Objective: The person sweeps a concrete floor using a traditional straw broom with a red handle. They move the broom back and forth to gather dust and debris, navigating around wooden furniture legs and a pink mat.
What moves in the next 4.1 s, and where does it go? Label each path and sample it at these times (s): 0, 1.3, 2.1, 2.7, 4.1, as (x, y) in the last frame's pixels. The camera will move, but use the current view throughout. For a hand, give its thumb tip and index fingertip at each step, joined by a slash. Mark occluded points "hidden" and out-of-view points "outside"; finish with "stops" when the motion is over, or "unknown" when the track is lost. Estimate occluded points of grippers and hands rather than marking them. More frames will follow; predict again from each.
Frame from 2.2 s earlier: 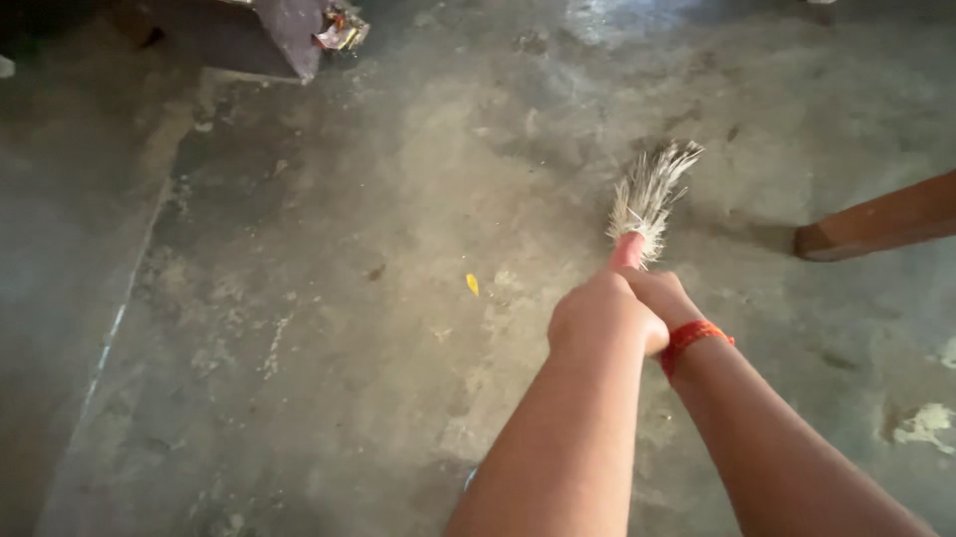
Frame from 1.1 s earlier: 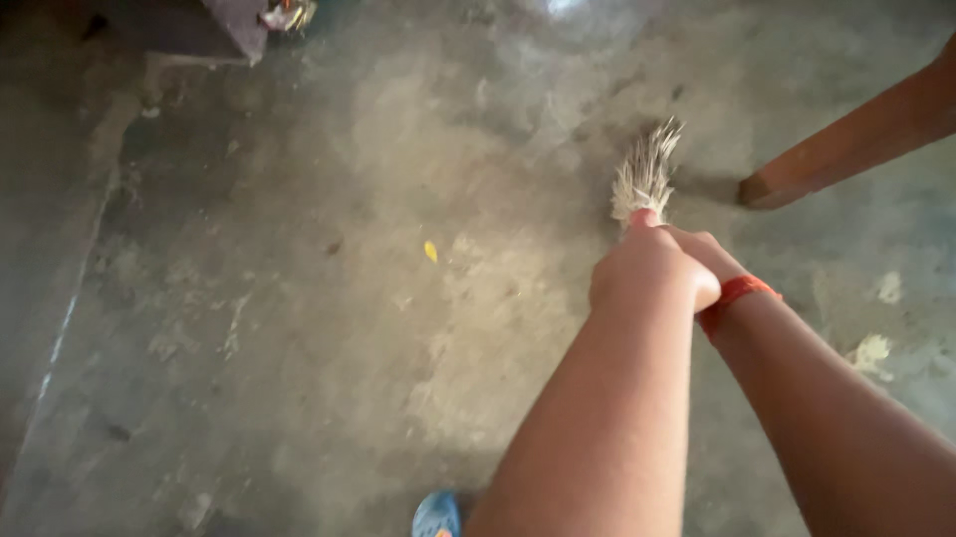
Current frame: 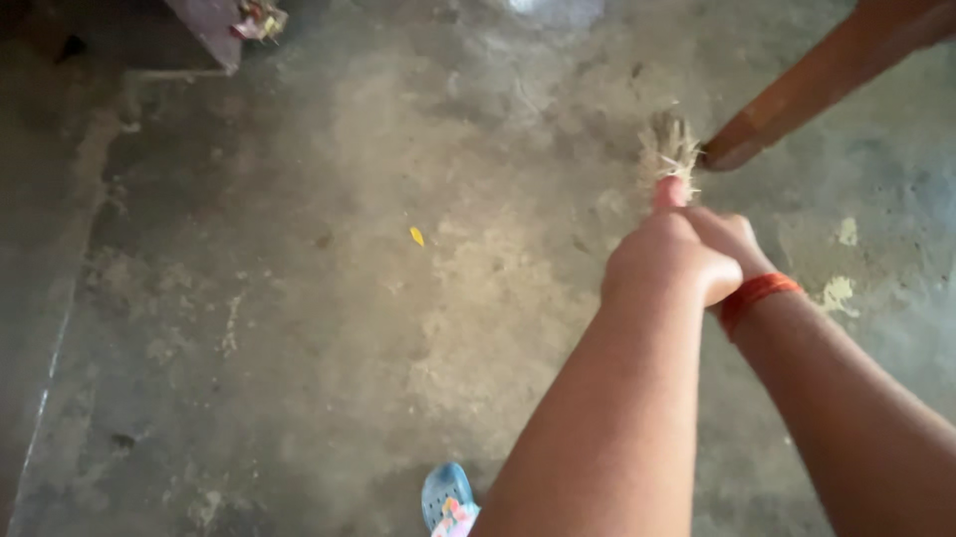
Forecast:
straw broom with red handle: (672, 188) (758, 221) (526, 206) (662, 241) (725, 289)
right hand: (662, 203)/(662, 235) (735, 239)/(728, 264) (520, 242)/(513, 258) (643, 254)/(635, 272) (675, 313)/(665, 329)

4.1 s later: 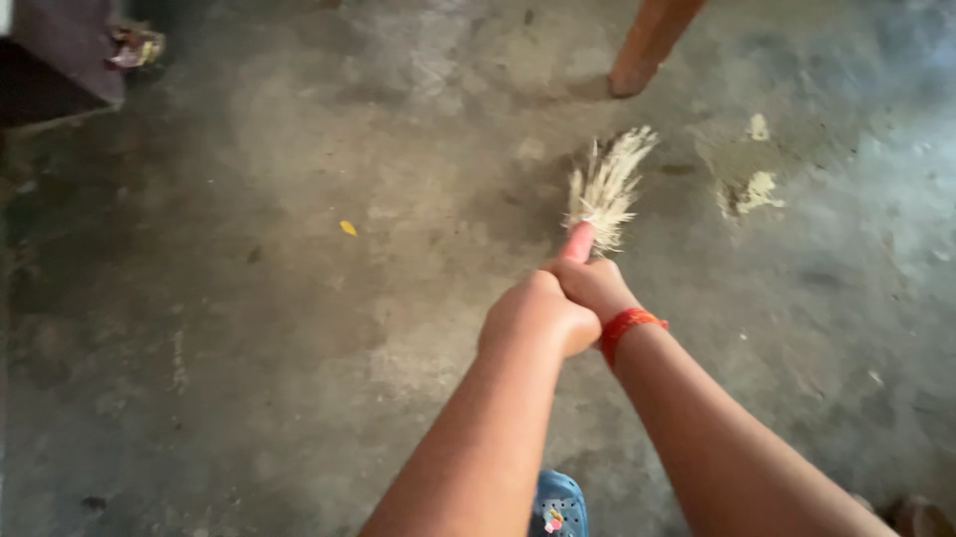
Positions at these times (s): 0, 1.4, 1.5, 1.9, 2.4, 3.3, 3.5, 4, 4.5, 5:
straw broom with red handle: (583, 234) (310, 265) (318, 244) (403, 279) (254, 294) (359, 260) (299, 279) (184, 245) (295, 233) (198, 223)
small yellow leaf: (348, 227) (348, 227) (348, 227) (348, 227) (298, 252) (228, 274) stops
left hand: (572, 328)/(565, 303) (374, 383)/(369, 362) (394, 364)/(388, 346) (416, 396)/(409, 376) (318, 413)/(295, 390) (402, 377)/(388, 357) (341, 401)/(331, 379) (262, 355)/(255, 331) (314, 320)/(309, 301) (273, 328)/(250, 309)
right hand: (547, 267)/(548, 284) (330, 324)/(341, 334) (346, 313)/(357, 318) (403, 340)/(411, 347) (300, 358)/(317, 357) (357, 324)/(362, 333) (306, 350)/(316, 357) (222, 299)/(245, 300) (304, 264)/(328, 280) (258, 285)/(273, 288)

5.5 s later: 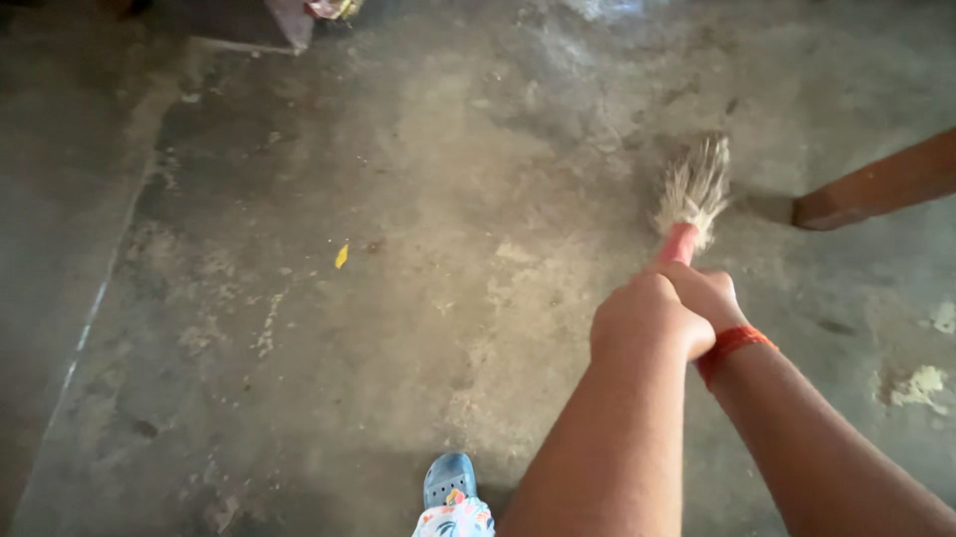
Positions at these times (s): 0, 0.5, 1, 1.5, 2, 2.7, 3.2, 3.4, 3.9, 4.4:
straw broom with red handle: (683, 234) (559, 184) (634, 133) (681, 126) (582, 66) (728, 87) (614, 45) (620, 11) (658, 53) outside
left hand: (684, 337)/(657, 306) (577, 307)/(545, 280) (674, 241)/(637, 217) (715, 221)/(689, 209) (644, 174)/(621, 177) (749, 200)/(718, 185) (638, 154)/(616, 148) (649, 123)/(626, 116) (653, 143)/(630, 138) (720, 102)/(689, 91)
right hand: (645, 267)/(647, 282) (532, 254)/(538, 262) (619, 193)/(619, 205) (663, 176)/(664, 188) (571, 159)/(566, 159) (699, 157)/(700, 171) (590, 125)/(594, 134) (600, 98)/(605, 104) (615, 124)/(624, 136) (666, 81)/(668, 87)

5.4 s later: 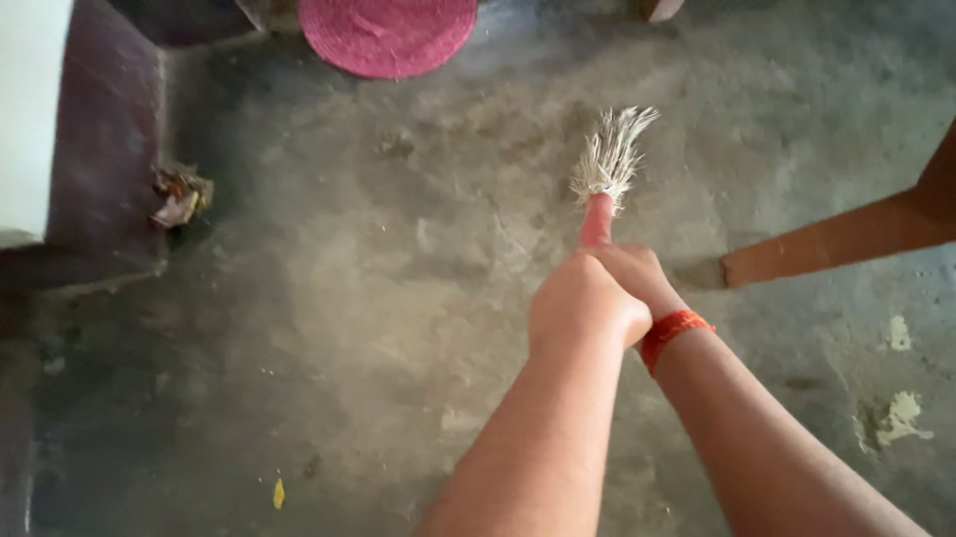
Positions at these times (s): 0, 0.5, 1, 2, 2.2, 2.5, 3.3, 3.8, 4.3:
straw broom with red handle: (599, 206) (696, 142) (821, 146) (830, 127) (821, 172) (780, 136) (792, 104) (772, 118) (668, 79)
left hand: (616, 319)/(603, 294) (674, 240)/(667, 218) (765, 234)/(756, 215) (800, 235)/(777, 215) (804, 242)/(784, 226) (751, 217)/(737, 205) (783, 161)/(762, 156) (744, 187)/(714, 191) (622, 208)/(618, 203)
right hand: (584, 253)/(586, 272) (658, 172)/(656, 196) (755, 176)/(748, 190) (762, 185)/(758, 197) (777, 200)/(771, 215) (719, 182)/(710, 200) (751, 148)/(747, 168) (713, 176)/(714, 195) (618, 165)/(627, 169)

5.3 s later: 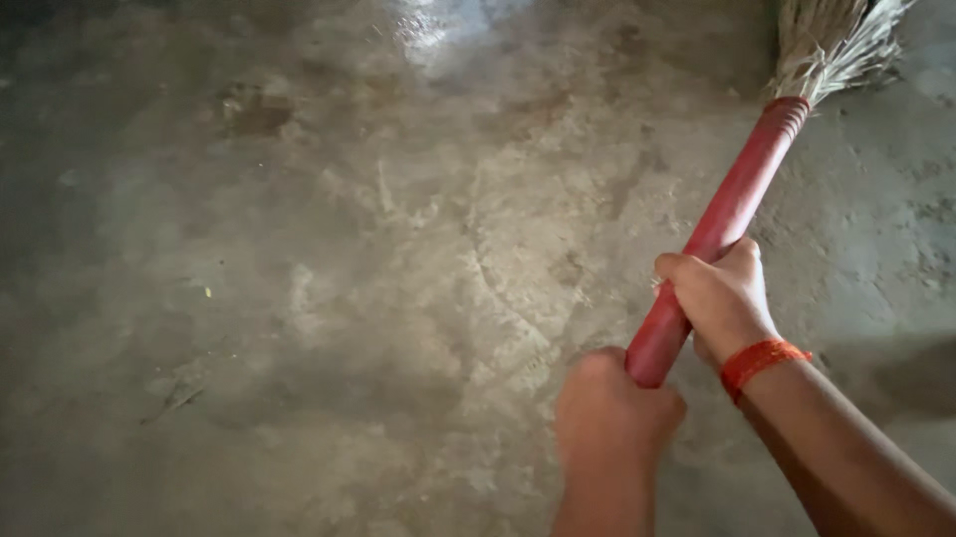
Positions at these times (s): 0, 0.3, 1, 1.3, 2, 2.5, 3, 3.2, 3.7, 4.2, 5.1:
straw broom with red handle: (777, 127) (727, 113) (689, 95) (644, 111) (397, 121) (212, 116) (225, 111) (258, 97) (140, 139) (108, 147) outside
left hand: (657, 399)/(642, 382) (617, 373)/(585, 347) (632, 320)/(605, 328) (568, 247)/(567, 263) (468, 202)/(460, 223) (336, 171)/(352, 198) (368, 194)/(367, 217) (391, 188)/(387, 211) (273, 241)/(277, 253) (257, 222)/(266, 242) outside/(73, 174)
right hand: (662, 260)/(682, 262) (615, 245)/(628, 249) (596, 226)/(612, 229) (575, 243)/(599, 237) (427, 351)/(481, 269) (361, 324)/(362, 253) (369, 324)/(391, 325) (375, 323)/(392, 314) (235, 386)/(277, 350) (197, 403)/(214, 366) (18, 374)/(27, 320)

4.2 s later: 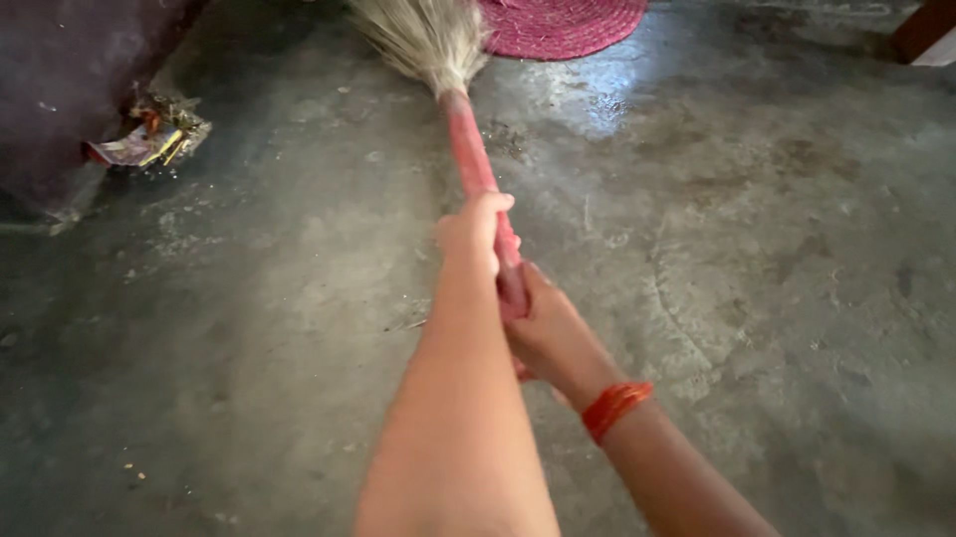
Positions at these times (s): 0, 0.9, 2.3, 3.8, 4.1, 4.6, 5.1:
straw broom with red handle: (460, 116) (317, 74) (336, 70) (344, 127) (360, 149) (369, 105) (384, 113)
left hand: (505, 195)/(499, 213) (383, 111)/(397, 133) (410, 135)/(417, 159) (361, 158)/(387, 181) (345, 128)/(373, 149) (417, 125)/(424, 150) (428, 110)/(433, 123)
right hand: (486, 302)/(492, 283) (423, 241)/(415, 212) (435, 285)/(427, 218) (463, 254)/(449, 218) (519, 284)/(507, 221) (428, 221)/(420, 185) (521, 256)/(516, 189)

